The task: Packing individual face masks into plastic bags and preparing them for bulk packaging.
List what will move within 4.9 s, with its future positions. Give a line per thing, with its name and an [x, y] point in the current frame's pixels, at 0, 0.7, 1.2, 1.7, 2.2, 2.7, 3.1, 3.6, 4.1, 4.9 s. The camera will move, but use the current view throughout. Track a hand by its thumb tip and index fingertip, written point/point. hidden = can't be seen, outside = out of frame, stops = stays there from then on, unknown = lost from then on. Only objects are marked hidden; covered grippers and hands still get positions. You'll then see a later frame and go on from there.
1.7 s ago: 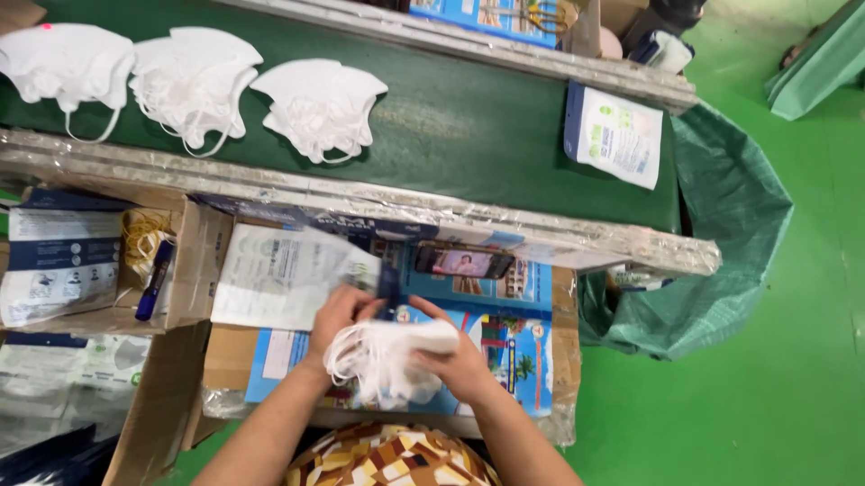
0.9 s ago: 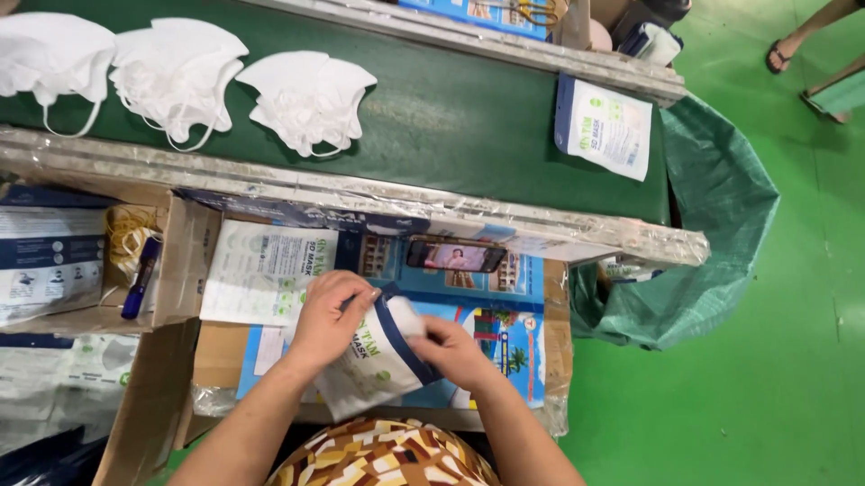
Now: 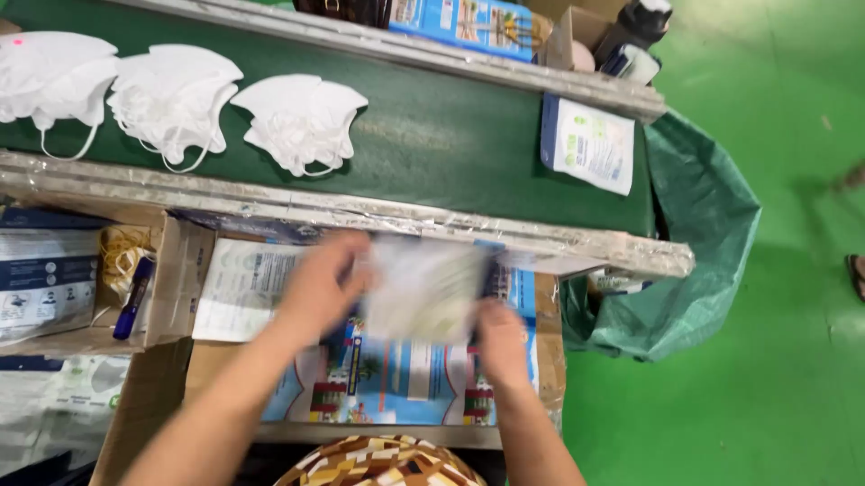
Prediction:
white and navy mask pouch: [426, 290] [598, 141] [598, 141] [598, 141] hidden hidden hidden hidden hidden hidden
stack of white face masks: [300, 120] [406, 278] [388, 336] [417, 359] [390, 327] [414, 323] [401, 334] hidden hidden hidden
white and navy mask pouch: [254, 290] [254, 290] [254, 290] [254, 290] [271, 290] [358, 305] [364, 384] [370, 375] [379, 370] [580, 156]
stack of white face masks: [173, 99] [173, 99] [173, 99] [173, 99] [173, 99] [173, 99] [173, 99] [173, 99] [173, 99] [401, 268]
left hand: [369, 268]/[360, 242] [371, 291]/[382, 278] [375, 360]/[390, 297] [349, 326]/[355, 289] [325, 297]/[322, 285] [370, 337]/[362, 336] [367, 325]/[365, 320] [376, 330]/[372, 328] [376, 327]/[375, 319] [367, 278]/[372, 263]
right hand: [471, 315]/[463, 316] [439, 320]/[455, 267] [379, 368]/[402, 308] [428, 364]/[414, 344] [413, 350]/[406, 327] [401, 327]/[404, 318] [398, 364]/[391, 348] [397, 354]/[397, 324] [420, 345]/[420, 342] [434, 310]/[451, 262]

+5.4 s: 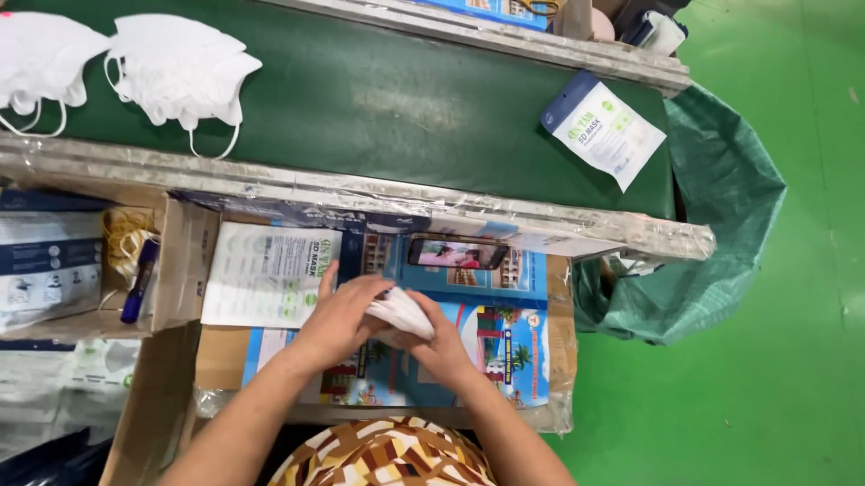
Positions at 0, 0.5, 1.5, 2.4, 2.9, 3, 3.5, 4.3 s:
white and navy mask pouch: [278, 275] [278, 275] [272, 266] [382, 351] [402, 348] [396, 352] [480, 223] [668, 129]
stack of white face masks: [182, 72] [182, 72] [182, 72] [182, 72] [182, 72] [182, 72] [182, 72] [406, 280]
left hand: [379, 331]/[389, 280] [377, 326]/[388, 284] [332, 268]/[331, 262] [364, 296]/[359, 287] [373, 307]/[372, 302] [383, 324]/[384, 314] [353, 212]/[339, 177] [376, 298]/[376, 267]
right hand: [397, 341]/[411, 289] [387, 334]/[412, 299] [418, 339]/[408, 313] [390, 338]/[383, 318] [402, 338]/[404, 317] [403, 332]/[401, 317] [491, 277]/[472, 268] [430, 299]/[434, 260]

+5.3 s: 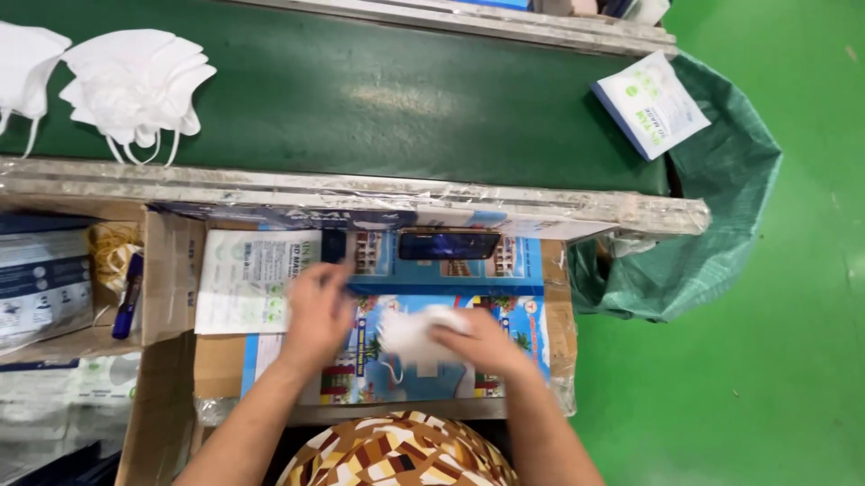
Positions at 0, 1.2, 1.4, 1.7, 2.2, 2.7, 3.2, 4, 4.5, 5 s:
stack of white face masks: [422, 336] [418, 314] [412, 315] hidden hidden hidden hidden hidden hidden hidden
white and navy mask pouch: [265, 281] [369, 323] [380, 365] [375, 345] [392, 366] [488, 222] [654, 116] stops
stack of white face masks: [136, 85] [136, 85] [136, 85] [136, 85] [136, 85] [136, 85] [311, 110] [407, 335] [406, 320] [394, 315]
left hand: [361, 316]/[357, 266] [385, 313]/[381, 303] [372, 302]/[368, 298] [381, 309]/[380, 310] [386, 329]/[386, 319] [324, 226]/[302, 192] [303, 136]/[292, 129] [391, 352]/[400, 296] [385, 340]/[399, 303] [368, 334]/[385, 292]
right hand: [441, 339]/[432, 330] [400, 344]/[393, 337] [402, 337]/[396, 321] [397, 351]/[391, 335] [404, 334]/[400, 328] [491, 278]/[476, 282] [430, 323]/[426, 312] [401, 353]/[421, 294] [395, 359]/[415, 295] [400, 346]/[413, 299]

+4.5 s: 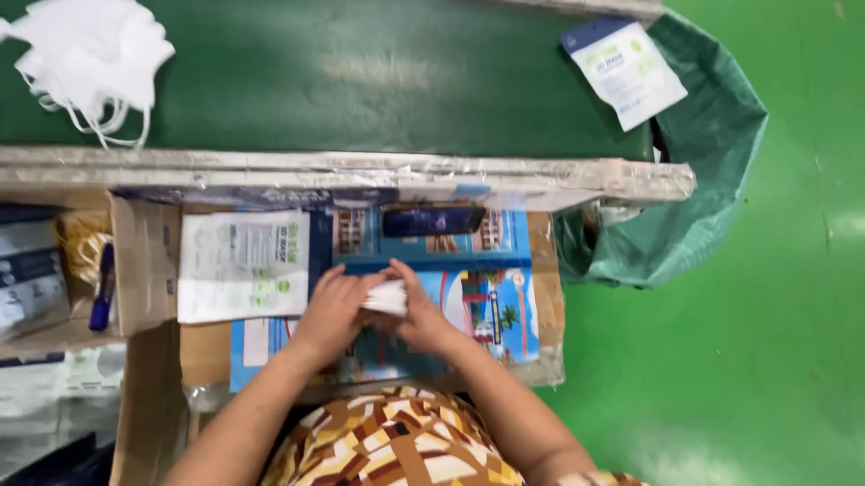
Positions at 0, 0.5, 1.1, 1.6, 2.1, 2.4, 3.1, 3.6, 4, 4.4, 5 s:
stack of white face masks: [385, 297] [372, 292] [455, 345] [384, 293] [348, 307] [367, 295] hidden hidden hidden hidden hidden
white and navy mask pouch: [253, 265] [253, 265] [253, 265] [250, 260] [270, 282] [289, 294] [318, 338] [339, 354] [346, 306] [608, 68] [608, 68]
stack of white face masks: [92, 57] [92, 57] [92, 57] [92, 57] [92, 57] [92, 57] [92, 57] [92, 57] [92, 57] [192, 48] [346, 274]
left hand: [367, 319]/[379, 281] [350, 314]/[364, 271] [313, 281]/[300, 255] [325, 270]/[319, 262] [345, 302]/[330, 297] [352, 303]/[345, 303] [342, 290]/[335, 294] [355, 323]/[356, 312] [322, 284]/[316, 265] [265, 119]/[215, 34] [334, 304]/[317, 241]
right hand: [379, 338]/[395, 273] [383, 324]/[393, 277] [429, 327]/[428, 310] [414, 315]/[399, 281] [368, 301]/[373, 286] [367, 321]/[359, 311] [368, 337]/[359, 319] [370, 321]/[368, 315] [426, 286]/[426, 288] [436, 286]/[429, 268] [388, 297]/[391, 261]

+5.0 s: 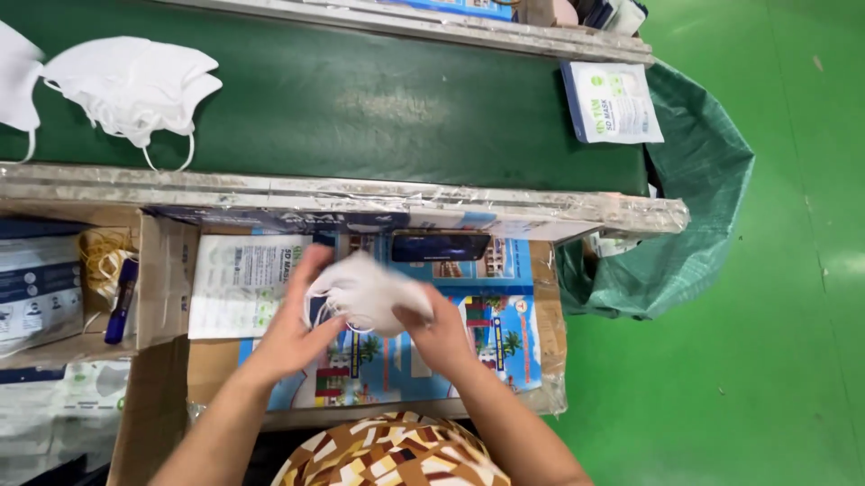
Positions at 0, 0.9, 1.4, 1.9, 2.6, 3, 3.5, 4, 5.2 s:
stack of white face masks: [368, 293] [390, 328] [399, 342] [424, 340] [573, 455] [381, 389] [425, 334] [482, 344] [413, 356]
single white face mask: hidden hidden hidden hidden [323, 297] [395, 321] hidden hidden hidden
left hand: [345, 326]/[332, 266] [371, 350]/[376, 294] [385, 367]/[404, 319] [346, 307]/[348, 276] [296, 296]/[298, 293] [353, 332]/[367, 317] [387, 357]/[397, 302] [413, 358]/[431, 312] [328, 296]/[313, 284]
right hand: [397, 321]/[400, 287] [391, 348]/[401, 310] [394, 360]/[387, 340] [433, 335]/[423, 316] [482, 383]/[463, 349] [406, 384]/[387, 360] [406, 365]/[425, 315] [428, 356]/[422, 333] [418, 346]/[414, 324]

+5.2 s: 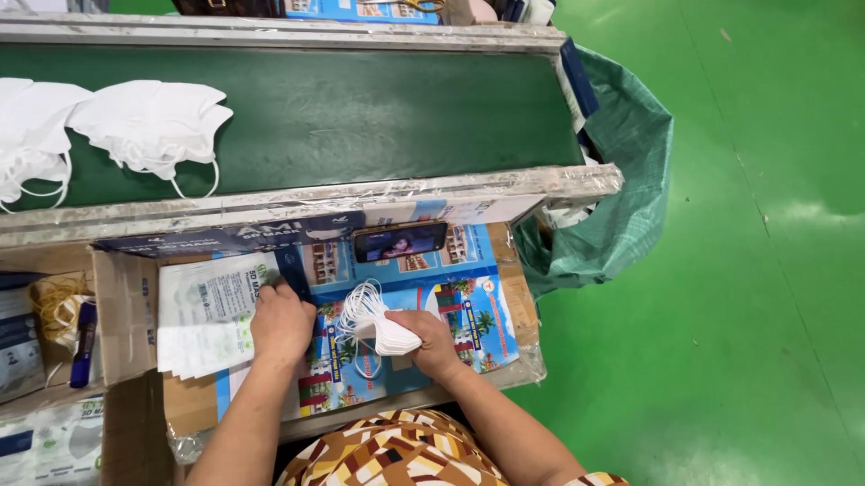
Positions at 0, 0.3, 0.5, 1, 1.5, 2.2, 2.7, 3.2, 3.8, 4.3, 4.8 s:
stack of white face masks: [381, 328] [382, 329] [382, 332] [337, 375] [369, 313] hidden hidden hidden hidden hidden hidden
white and navy mask pouch: [227, 311] [224, 314] [230, 306] [264, 314] [300, 311] [333, 343] [350, 367] [442, 178] [533, 83] stops
stack of white face masks: [153, 124] [153, 124] [153, 124] [153, 124] [153, 124] [153, 124] [153, 124] [153, 124] [313, 278] [346, 326] [353, 325]
left hand: [302, 303]/[284, 295] [307, 303]/[290, 293] [299, 298]/[290, 292] [307, 321]/[296, 325] [347, 332]/[340, 330] [333, 315]/[332, 315] [346, 341]/[348, 334] [282, 197]/[235, 149] [290, 315]/[297, 292] [335, 359]/[340, 292] [348, 349]/[350, 296]
right hand: [396, 335]/[389, 314] [397, 337]/[388, 315] [397, 338]/[388, 315] [356, 353]/[356, 319] [366, 337]/[361, 324] [367, 363]/[363, 357] [374, 343]/[372, 337] [451, 261]/[434, 256] [375, 325]/[377, 265] [362, 342]/[358, 307] [350, 348]/[342, 322]

